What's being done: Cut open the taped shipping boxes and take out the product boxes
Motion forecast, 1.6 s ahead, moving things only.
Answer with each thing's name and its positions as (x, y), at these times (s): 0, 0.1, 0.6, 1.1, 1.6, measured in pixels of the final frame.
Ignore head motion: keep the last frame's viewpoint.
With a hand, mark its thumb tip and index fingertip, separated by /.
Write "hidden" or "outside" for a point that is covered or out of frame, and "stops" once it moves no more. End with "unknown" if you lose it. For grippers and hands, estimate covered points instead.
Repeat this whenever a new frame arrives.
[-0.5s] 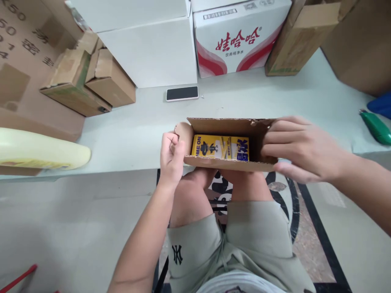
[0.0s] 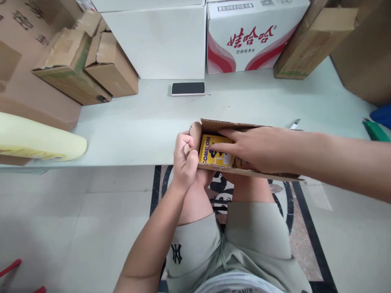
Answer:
yellow product box with blue lettering: (217, 151) (211, 152) (214, 152) (223, 147) (235, 141)
left hand: (196, 145)/(191, 151) (195, 147)/(190, 153) (192, 144)/(189, 152) (186, 131)/(193, 142) (187, 126)/(193, 136)
right hand: (236, 160)/(211, 149) (220, 157)/(201, 153) (218, 155)/(213, 155) (223, 158)/(219, 160) (257, 144)/(253, 147)

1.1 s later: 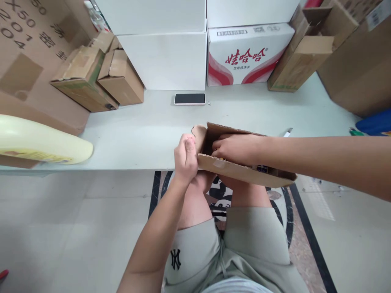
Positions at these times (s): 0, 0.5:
yellow product box with blue lettering: (223, 152) (233, 147)
right hand: (223, 162)/(219, 164) (253, 149)/(249, 152)

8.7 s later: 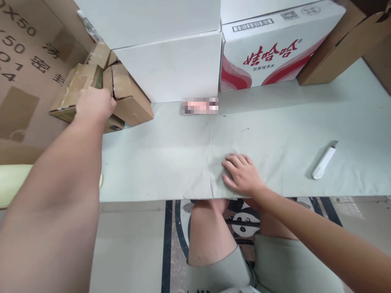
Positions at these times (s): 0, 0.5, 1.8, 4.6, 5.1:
white utility knife: (324, 161) (324, 161) (324, 161) outside (314, 142)
small plain brown shipping box: (128, 95) (156, 132) (204, 148) (246, 154) (249, 158)
left hand: (119, 95)/(105, 99) (138, 149)/(132, 148) (203, 165)/(195, 169) (239, 158)/(225, 141) (226, 159)/(211, 139)
right hand: (223, 173)/(222, 165) (224, 173)/(224, 166) (224, 172)/(225, 166) (355, 180)/(361, 180) (305, 144)/(306, 136)

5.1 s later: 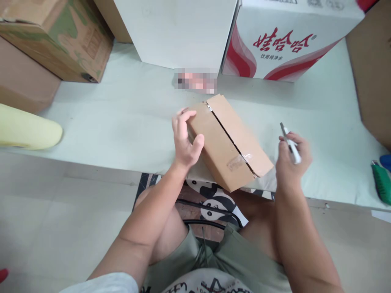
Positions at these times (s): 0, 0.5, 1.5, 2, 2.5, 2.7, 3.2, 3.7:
white utility knife: (291, 145) (285, 172) (284, 148) (284, 143) stops
small plain brown shipping box: (229, 142) (242, 170) (249, 169) (244, 143) (237, 155) (256, 157) (262, 165) (305, 186)
yellow cream puff snack box: hidden hidden hidden (224, 159) (224, 159) (224, 159) (241, 154) (333, 123)
left hand: (206, 138)/(196, 115) (220, 152)/(216, 134) (219, 146)/(215, 137) (204, 152)/(197, 149) (161, 145)/(175, 138) (221, 126)/(221, 122) (241, 169)/(235, 155) unknown
right hand: (283, 144)/(287, 137) (259, 168)/(252, 162) unknown

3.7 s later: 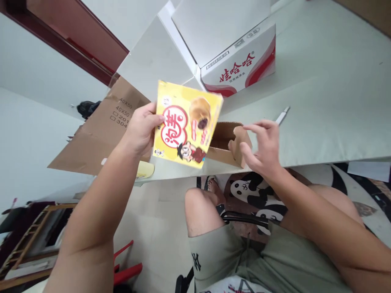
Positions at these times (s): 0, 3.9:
left hand: (171, 119)/(172, 114) (182, 150)/(184, 156)

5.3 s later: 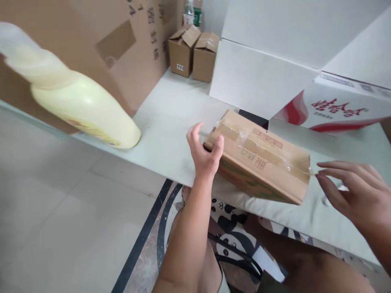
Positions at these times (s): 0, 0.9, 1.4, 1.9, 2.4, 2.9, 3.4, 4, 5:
white utility knife: hidden outside (346, 174) outside outside (338, 190) (338, 190) (338, 190) hidden
brown shipping box with green print: (260, 159) (301, 180) (306, 180) (307, 180) (307, 176) (346, 204) (352, 207) outside outside
white Super Meal product box: hidden hidden hidden hidden hidden (276, 190) (276, 190) (287, 184) outside
left hand: (220, 136)/(205, 127) (265, 143)/(259, 137) (266, 146)/(264, 140) (268, 145)/(268, 141) (272, 143)/(265, 135) (278, 169)/(267, 184) (308, 178)/(319, 198) (363, 235)/(344, 206) outside
right hand: (314, 172)/(316, 174) (366, 197)/(375, 188) (360, 186)/(339, 175) unknown

